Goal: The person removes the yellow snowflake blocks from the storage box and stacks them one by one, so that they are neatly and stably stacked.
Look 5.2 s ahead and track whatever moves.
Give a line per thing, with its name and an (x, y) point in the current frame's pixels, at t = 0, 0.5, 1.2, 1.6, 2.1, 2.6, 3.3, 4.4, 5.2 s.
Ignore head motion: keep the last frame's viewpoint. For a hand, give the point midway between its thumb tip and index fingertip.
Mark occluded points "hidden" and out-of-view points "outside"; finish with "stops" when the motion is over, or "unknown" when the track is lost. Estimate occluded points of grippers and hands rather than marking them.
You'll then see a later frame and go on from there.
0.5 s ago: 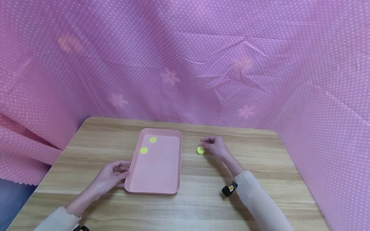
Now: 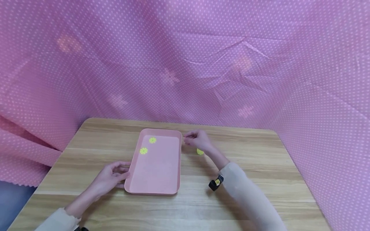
yellow snowflake block: (153, 141) (153, 141) (153, 141) (153, 145) (151, 145) (151, 145) (153, 152) (161, 151) (182, 147)
left hand: (128, 169) (129, 177) (129, 177) (129, 176) (128, 173) (128, 173) (129, 178) stops
right hand: (181, 139) (166, 142) (153, 144) (150, 144) (149, 145) (148, 146) (151, 152) (160, 150) (182, 145)

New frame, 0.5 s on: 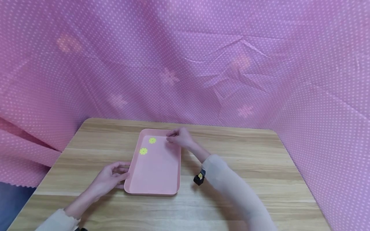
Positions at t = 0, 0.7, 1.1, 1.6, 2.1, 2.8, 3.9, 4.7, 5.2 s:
yellow snowflake block: (153, 141) (153, 141) (152, 140) (151, 140) (151, 141) (153, 147) (159, 146) (180, 142) (194, 145)
right hand: (165, 138) (152, 139) (150, 139) (149, 140) (148, 141) (151, 147) (159, 145) (180, 141) (194, 144)

